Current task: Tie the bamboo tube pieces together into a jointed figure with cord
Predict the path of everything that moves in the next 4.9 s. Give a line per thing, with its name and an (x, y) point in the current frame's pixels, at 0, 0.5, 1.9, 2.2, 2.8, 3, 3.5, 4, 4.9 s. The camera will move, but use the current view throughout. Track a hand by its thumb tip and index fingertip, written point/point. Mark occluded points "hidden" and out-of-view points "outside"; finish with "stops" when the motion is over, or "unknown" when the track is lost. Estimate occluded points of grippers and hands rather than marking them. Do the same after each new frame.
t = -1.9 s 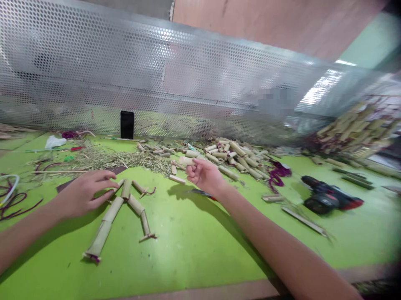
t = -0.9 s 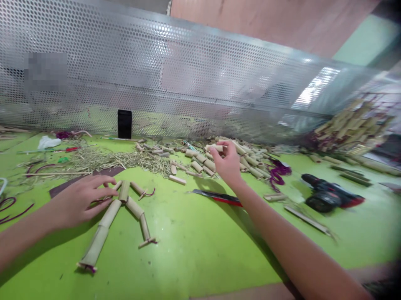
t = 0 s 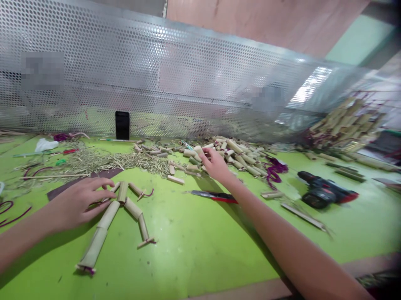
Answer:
narrow bamboo tube: (175, 179) (175, 179) (187, 167) (186, 168) (170, 184) (172, 180) (174, 177) (179, 173) (179, 173)
short pale bamboo tube: (199, 152) (192, 164) hidden hidden hidden hidden hidden hidden hidden
right hand: (199, 151)/(199, 152) (192, 165)/(193, 164) (191, 163)/(188, 161) (189, 163)/(188, 161) (173, 185)/(172, 183) (175, 182)/(176, 181) (176, 178)/(179, 181) (196, 156)/(196, 159) (205, 160)/(202, 154)

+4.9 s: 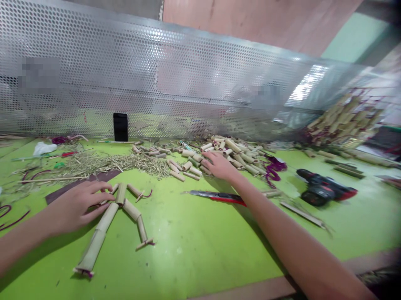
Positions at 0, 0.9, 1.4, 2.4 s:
short wide bamboo tube: hidden (205, 153) (144, 171) (128, 177)
left hand: (107, 206)/(114, 201) (107, 197)/(116, 191) (112, 199)/(122, 193) (121, 201)/(129, 199)
right hand: (204, 160)/(201, 154) (203, 159)/(201, 149) (138, 173)/(141, 169) (125, 174)/(121, 175)

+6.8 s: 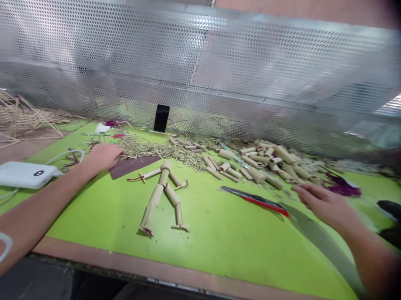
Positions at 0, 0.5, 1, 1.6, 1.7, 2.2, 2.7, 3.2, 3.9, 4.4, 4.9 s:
thin bamboo stick: hidden (124, 135) (200, 182) (190, 178) (188, 179) (188, 182) (186, 184) (187, 186) (198, 190) (207, 193) (206, 195)
left hand: (119, 154)/(121, 157) (122, 139)/(126, 136) (189, 178)/(187, 178) (181, 178)/(170, 181) (186, 184)/(179, 179) (181, 182)/(173, 183) (184, 184)/(180, 179) (184, 186)/(175, 189) (182, 188)/(176, 190) (173, 187)/(175, 190) (177, 184)/(174, 188)

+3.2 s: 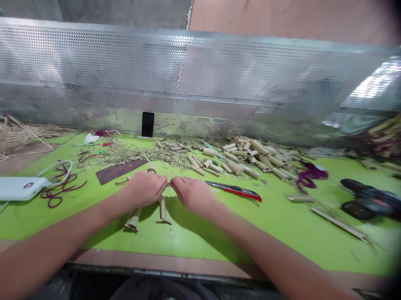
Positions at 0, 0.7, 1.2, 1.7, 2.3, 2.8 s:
short wide bamboo tube: (152, 168) (152, 168) (152, 168) (152, 168) (152, 168) (164, 156)
thin bamboo stick: (170, 183) (180, 186) (188, 187) (187, 190) (191, 187) (194, 185)
left hand: (167, 183)/(160, 187) (166, 185)/(162, 189) (158, 186)/(160, 189) (161, 182)/(160, 187) (139, 158)/(131, 170) (164, 157)/(161, 154)
right hand: (175, 185)/(175, 189) (176, 188)/(174, 191) (178, 187)/(173, 190) (176, 189)/(172, 190) (182, 177)/(182, 178) (163, 152)/(163, 163)

